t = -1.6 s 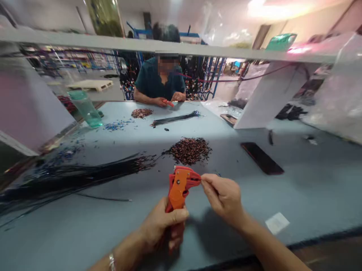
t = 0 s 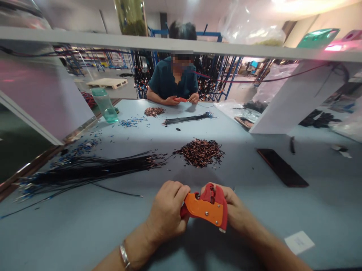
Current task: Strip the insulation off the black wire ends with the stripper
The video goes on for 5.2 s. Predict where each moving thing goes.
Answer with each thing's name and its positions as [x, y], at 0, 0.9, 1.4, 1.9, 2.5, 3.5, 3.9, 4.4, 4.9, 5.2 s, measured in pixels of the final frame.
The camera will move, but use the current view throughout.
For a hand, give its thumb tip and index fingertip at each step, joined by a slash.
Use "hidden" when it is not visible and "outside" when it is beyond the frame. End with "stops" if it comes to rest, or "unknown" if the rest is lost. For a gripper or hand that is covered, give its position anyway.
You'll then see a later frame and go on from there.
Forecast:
orange and red wire stripper: [202, 208] [203, 212] [203, 213] [204, 214] [201, 212] [200, 211] [200, 208] [182, 177] [174, 181] [179, 186]
single black wire: [213, 196] [214, 199] [216, 199] [217, 201] [212, 196] [211, 195] [210, 191] [205, 187] [210, 189] [200, 201]
left hand: [185, 206]/[191, 196] [185, 206]/[191, 196] [185, 205]/[193, 196] [185, 208]/[193, 198] [185, 209]/[192, 200] [186, 207]/[190, 207] [189, 206]/[187, 214] [187, 191]/[179, 195] [181, 193]/[185, 188] [189, 206]/[194, 195]
right hand: [201, 202]/[207, 207] [204, 202]/[208, 211] [206, 205]/[210, 213] [205, 207]/[208, 215] [203, 208]/[207, 216] [201, 208]/[207, 215] [199, 210]/[206, 219] [206, 188]/[205, 194] [211, 189]/[208, 193] [203, 203]/[198, 204]

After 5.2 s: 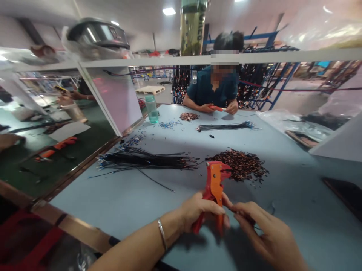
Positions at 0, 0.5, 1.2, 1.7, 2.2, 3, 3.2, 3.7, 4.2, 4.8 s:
orange and red wire stripper: [214, 190] [212, 188] [222, 202] [226, 207] [224, 207] [224, 207] [224, 207] [225, 207] [224, 204] [209, 183]
single black wire: [236, 212] [233, 216] [264, 198] [257, 199] [257, 199] [258, 203] [257, 203] [259, 204] [256, 200] [255, 195]
left hand: [224, 212]/[229, 204] [223, 211]/[226, 202] [226, 228]/[237, 224] [226, 236]/[242, 235] [226, 236]/[239, 234] [234, 230]/[222, 235] [235, 232]/[221, 235] [237, 232]/[219, 235] [236, 229]/[220, 230] [221, 201]/[219, 201]
right hand: [240, 215]/[233, 214] [236, 218]/[231, 217] [266, 201]/[260, 201] [264, 203]/[257, 204] [262, 204]/[256, 205] [263, 205]/[257, 210] [263, 205]/[256, 210] [264, 207]/[257, 211] [261, 203]/[253, 206] [261, 198]/[255, 201]

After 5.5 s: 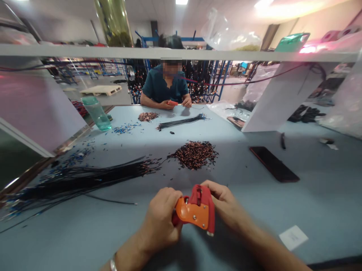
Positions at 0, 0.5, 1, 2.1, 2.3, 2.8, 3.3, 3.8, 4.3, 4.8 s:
orange and red wire stripper: [193, 211] [198, 214] [197, 214] [196, 212] [196, 212] [195, 210] [183, 197] [157, 182] [180, 201] [183, 204]
single black wire: [200, 192] [208, 199] [206, 198] [203, 195] [203, 194] [219, 187] [206, 197] [201, 191] [205, 184] [206, 186]
left hand: [180, 211]/[183, 206] [178, 214]/[185, 206] [176, 214]/[184, 205] [176, 213]/[183, 209] [175, 213]/[182, 212] [177, 212]/[179, 220] [179, 204]/[175, 211] [170, 194]/[170, 192] [180, 227]/[188, 223] [180, 237]/[190, 230]
right hand: [198, 192]/[201, 199] [196, 207]/[199, 207] [195, 207]/[200, 212] [190, 209]/[195, 213] [190, 211]/[196, 213] [190, 215]/[198, 215] [194, 200]/[192, 205] [204, 190]/[198, 194] [209, 184]/[208, 189] [208, 187]/[206, 192]

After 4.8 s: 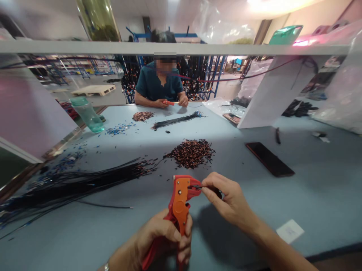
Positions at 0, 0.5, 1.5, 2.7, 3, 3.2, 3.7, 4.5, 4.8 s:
orange and red wire stripper: [180, 206] [180, 207] [181, 204] [189, 206] [180, 198] [180, 197] [182, 201] [182, 205] [180, 204]
single black wire: [203, 187] [202, 188] [201, 186] [201, 194] [210, 177] [203, 182] [204, 183] [206, 186] [207, 186]
left hand: [178, 241]/[188, 233] [177, 243]/[188, 237] [184, 210]/[191, 205] [192, 243]/[200, 226] [189, 230]/[194, 208] [189, 229]/[194, 207] [190, 234]/[196, 212] [193, 236]/[194, 224] [191, 233]/[187, 225]
right hand: [205, 187]/[203, 193] [205, 188]/[203, 195] [202, 187]/[200, 192] [203, 192]/[202, 200] [211, 179]/[210, 184] [208, 181]/[203, 185] [208, 184]/[204, 187] [210, 186]/[206, 192] [210, 186]/[206, 192]

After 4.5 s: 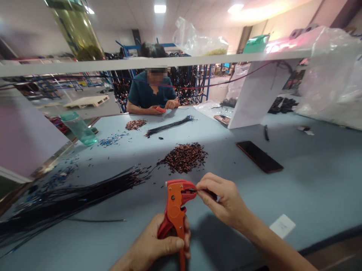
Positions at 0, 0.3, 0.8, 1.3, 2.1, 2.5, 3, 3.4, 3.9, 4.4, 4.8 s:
orange and red wire stripper: [175, 212] [174, 211] [174, 211] [174, 211] [174, 210] [173, 209] [151, 194] [162, 198] [170, 203] [191, 219] [191, 217]
single black wire: [197, 190] [198, 190] [197, 190] [197, 191] [198, 191] [197, 192] [202, 177] [195, 184] [191, 195] [198, 201] [197, 199]
left hand: [186, 243]/[188, 230] [185, 241]/[182, 232] [186, 238]/[182, 236] [187, 238]/[182, 236] [190, 234]/[180, 238] [189, 233]/[179, 238] [167, 206]/[167, 209] [174, 210]/[176, 203] [172, 214]/[173, 203] [175, 219]/[180, 204] [176, 220]/[179, 203]
right hand: [201, 189]/[197, 196] [201, 190]/[197, 197] [200, 189]/[197, 196] [201, 188]/[197, 197] [201, 190]/[199, 199] [200, 192]/[199, 200] [205, 179]/[204, 186] [199, 185]/[197, 189] [191, 194]/[194, 202] [185, 210]/[193, 213] [186, 215]/[193, 217]

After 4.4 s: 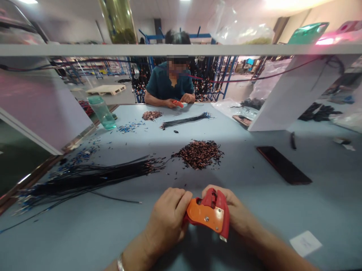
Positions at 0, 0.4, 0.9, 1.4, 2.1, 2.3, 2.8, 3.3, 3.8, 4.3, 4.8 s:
orange and red wire stripper: [205, 213] [204, 211] [203, 211] [203, 211] [202, 208] [201, 206] [157, 175] [174, 185] [175, 184] [167, 178] [159, 174]
single black wire: [214, 197] [213, 195] [212, 195] [213, 195] [210, 191] [208, 189] [210, 188] [201, 203] [201, 204] [205, 198] [208, 191]
left hand: [188, 210]/[194, 197] [188, 211]/[193, 196] [188, 210]/[193, 198] [189, 210]/[192, 200] [190, 208]/[187, 210] [189, 209]/[186, 213] [173, 184]/[171, 182] [185, 203]/[186, 191] [189, 203]/[188, 193] [181, 195]/[179, 186] [173, 188]/[171, 180]
right hand: [201, 204]/[208, 207] [201, 208]/[208, 212] [200, 208]/[204, 212] [199, 207]/[205, 212] [202, 213]/[205, 218] [199, 211]/[201, 214] [212, 187]/[211, 192] [204, 202]/[205, 207] [201, 205]/[202, 211] [212, 197]/[212, 207] [213, 191]/[213, 196]

